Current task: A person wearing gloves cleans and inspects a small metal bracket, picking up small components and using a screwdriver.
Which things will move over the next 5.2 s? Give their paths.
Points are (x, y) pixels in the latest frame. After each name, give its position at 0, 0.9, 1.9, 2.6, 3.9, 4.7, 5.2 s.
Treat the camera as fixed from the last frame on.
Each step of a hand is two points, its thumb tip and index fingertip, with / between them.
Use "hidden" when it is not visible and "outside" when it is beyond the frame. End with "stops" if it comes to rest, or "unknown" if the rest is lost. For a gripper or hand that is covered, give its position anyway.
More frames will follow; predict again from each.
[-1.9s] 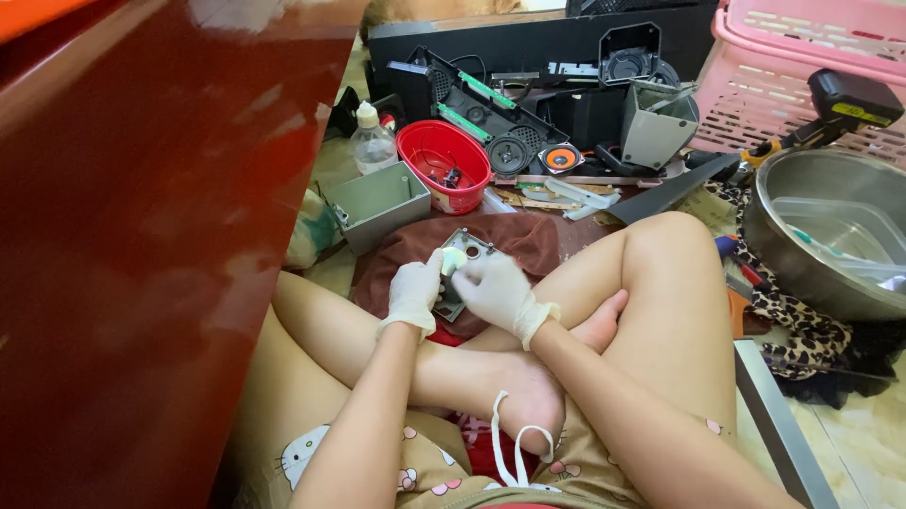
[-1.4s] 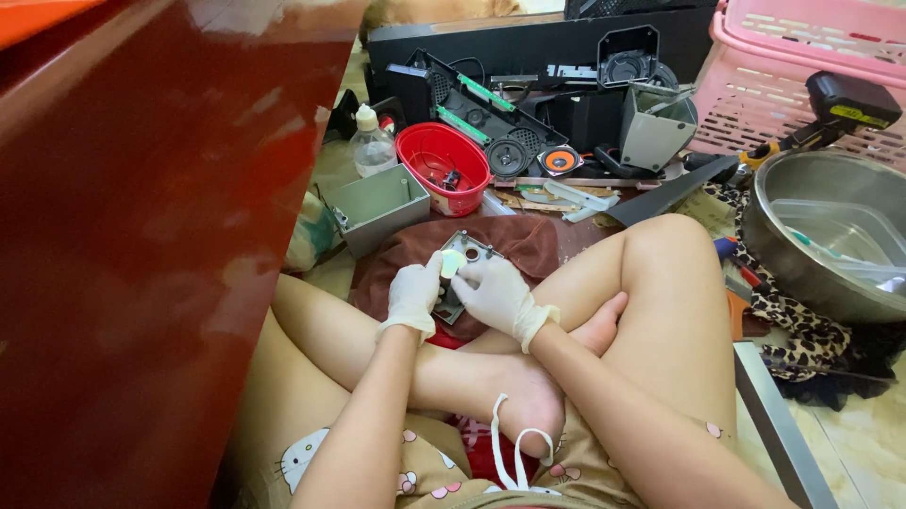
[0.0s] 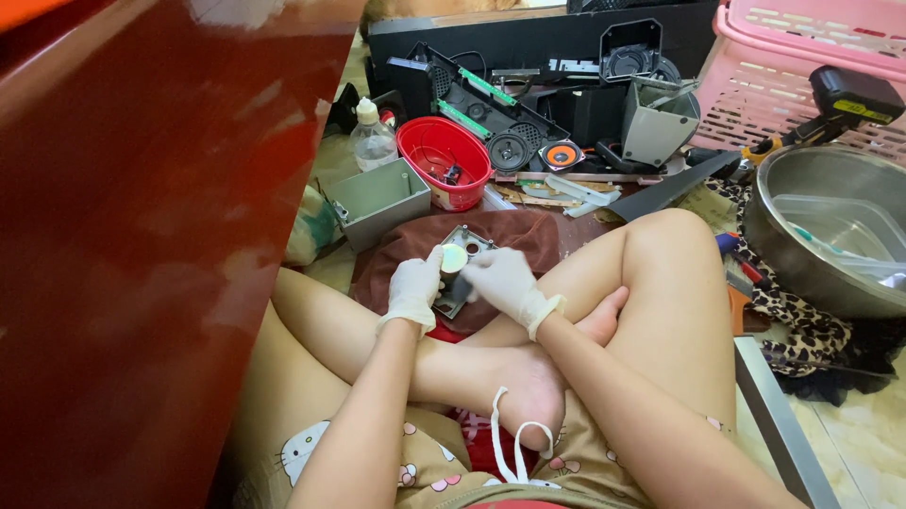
right hand: (464, 273)/(462, 280) (461, 280)/(462, 292) (459, 262)/(455, 273) (466, 270)/(465, 277) (463, 267)/(463, 283) (472, 261)/(470, 271) (476, 257)/(472, 263)

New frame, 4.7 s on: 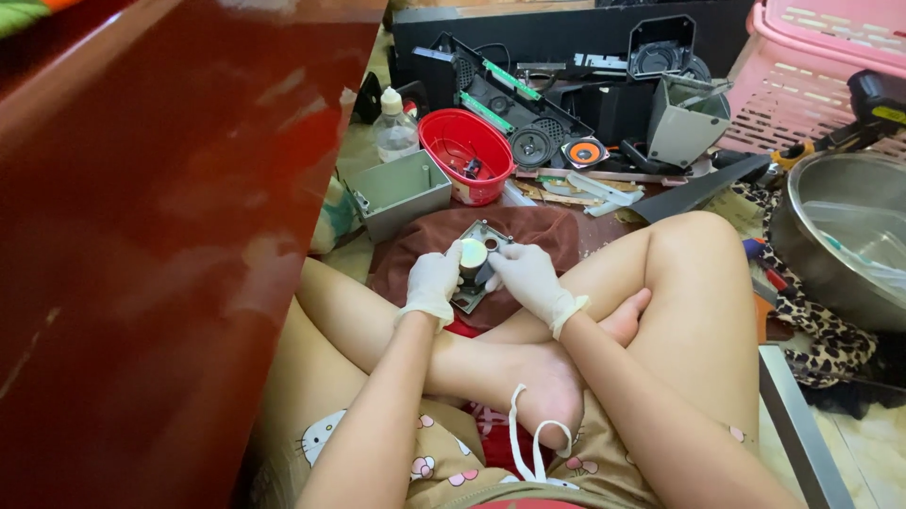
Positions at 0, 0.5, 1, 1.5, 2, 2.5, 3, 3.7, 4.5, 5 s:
small dark gray piece of sandpaper: (483, 274) (487, 269) (486, 271) (470, 281) (478, 291) (475, 282) (470, 287) (491, 246) (480, 254) (482, 254)
right hand: (488, 258)/(486, 268) (492, 254)/(488, 260) (491, 258)/(486, 264) (478, 265)/(475, 281) (477, 277)/(485, 294) (477, 264)/(478, 276) (475, 271)/(472, 278) (494, 251)/(486, 229) (482, 259)/(471, 233) (485, 260)/(474, 236)

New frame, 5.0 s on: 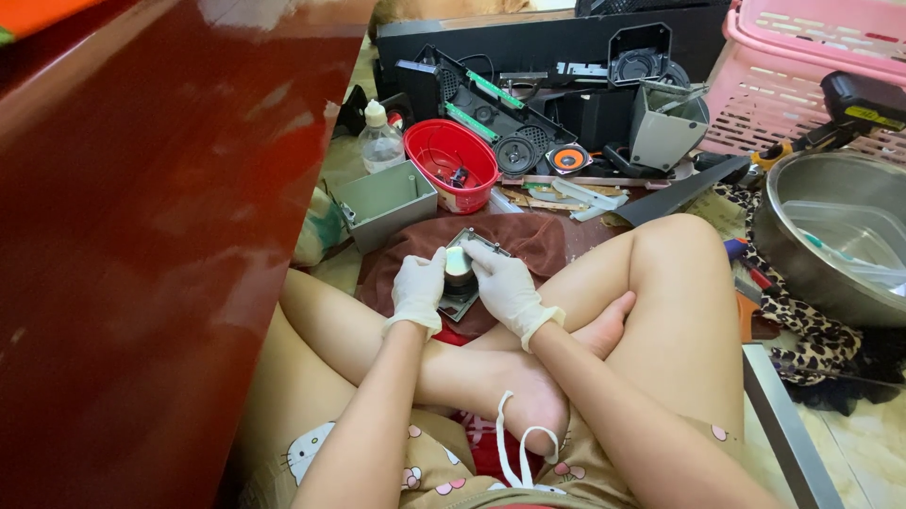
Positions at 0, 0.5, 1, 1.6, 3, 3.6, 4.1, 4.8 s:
right hand: (471, 266)/(460, 242) (469, 266)/(457, 243) (474, 265)/(462, 243) (472, 267)/(459, 244) (454, 257)/(466, 232) (448, 278)/(462, 237) (444, 286)/(446, 239) (442, 288)/(443, 236)

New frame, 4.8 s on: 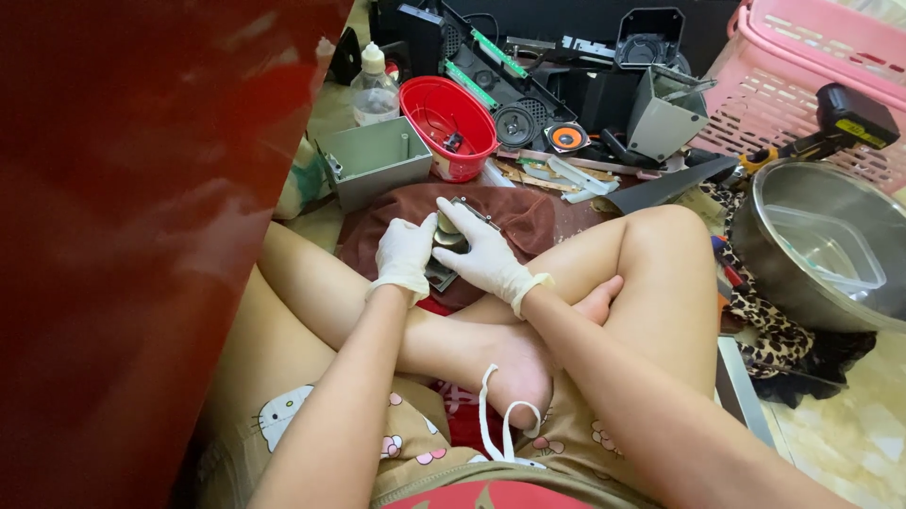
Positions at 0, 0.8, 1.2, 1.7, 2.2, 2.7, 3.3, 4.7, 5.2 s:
small speaker with shiny round magnet on a gray bracket plate: (447, 243) (449, 242) (466, 244) (450, 241) (449, 239) (453, 238) (457, 240) (444, 243) (446, 243)
small dark gray piece of sandpaper: (446, 223) (458, 223) (438, 217) (413, 210) hidden hidden hidden (423, 231) (425, 238)
left hand: (437, 216)/(421, 235) (437, 216)/(429, 201) (481, 227)/(485, 182) (415, 207)/(413, 199) (433, 228)/(438, 203) (440, 225)/(454, 190) (453, 219)/(468, 207) (425, 236)/(422, 246) (415, 239)/(412, 247)
right hand: (430, 256)/(436, 202) (440, 251)/(450, 206) (471, 226)/(468, 210) (460, 239)/(468, 187) (443, 251)/(433, 220) (440, 249)/(432, 223) (441, 250)/(438, 230) (447, 252)/(435, 225) (450, 252)/(437, 226)

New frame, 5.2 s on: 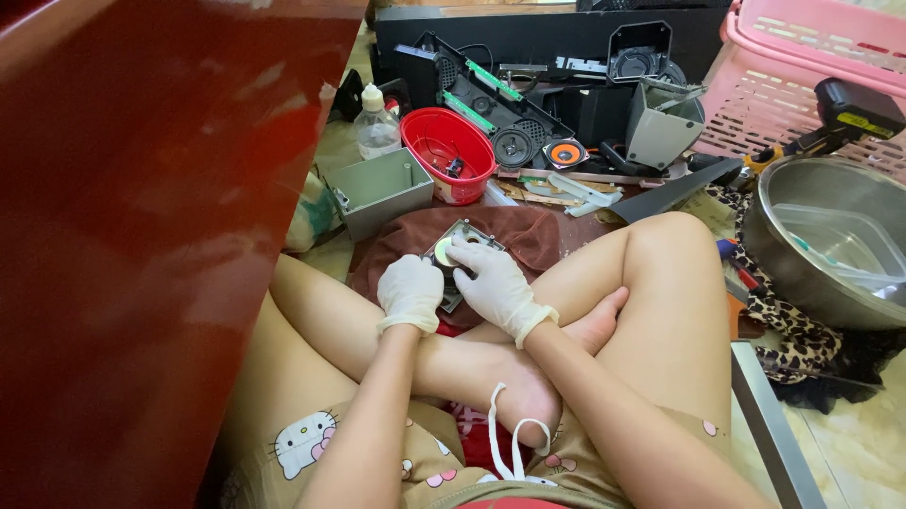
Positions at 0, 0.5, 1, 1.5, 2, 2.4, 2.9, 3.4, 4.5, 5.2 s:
small dark gray piece of sandpaper: (429, 260) (432, 265) (426, 259) (425, 259) (440, 277) (430, 259) (422, 258) (427, 262) hidden (465, 267)
left hand: (418, 262)/(417, 269) (432, 275)/(434, 284) (410, 256)/(417, 271) (414, 250)/(414, 267) (437, 276)/(429, 276) (426, 260)/(421, 277) (423, 258)/(421, 272) (413, 259)/(417, 275) (447, 242)/(453, 257) (445, 241)/(429, 266)
right hand: (453, 272)/(440, 248) (453, 272)/(439, 247) (453, 271)/(439, 246) (454, 271)/(438, 246) (453, 272)/(436, 248) (456, 272)/(438, 248) (455, 271)/(438, 247) (454, 270)/(438, 248) (451, 260)/(446, 248) (471, 278)/(471, 266)

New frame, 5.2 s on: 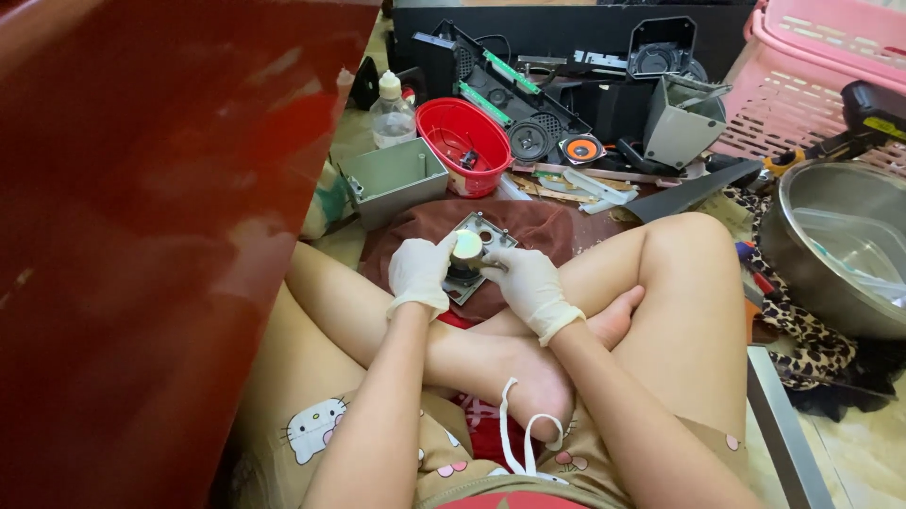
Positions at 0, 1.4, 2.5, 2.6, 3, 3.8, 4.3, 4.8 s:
right hand: (483, 274)/(483, 262) (483, 278)/(486, 276) (483, 280)/(489, 276) (480, 280)/(484, 275) (481, 279)/(484, 276) (487, 277)/(495, 278) (483, 279)/(488, 277) (475, 285)/(480, 281)

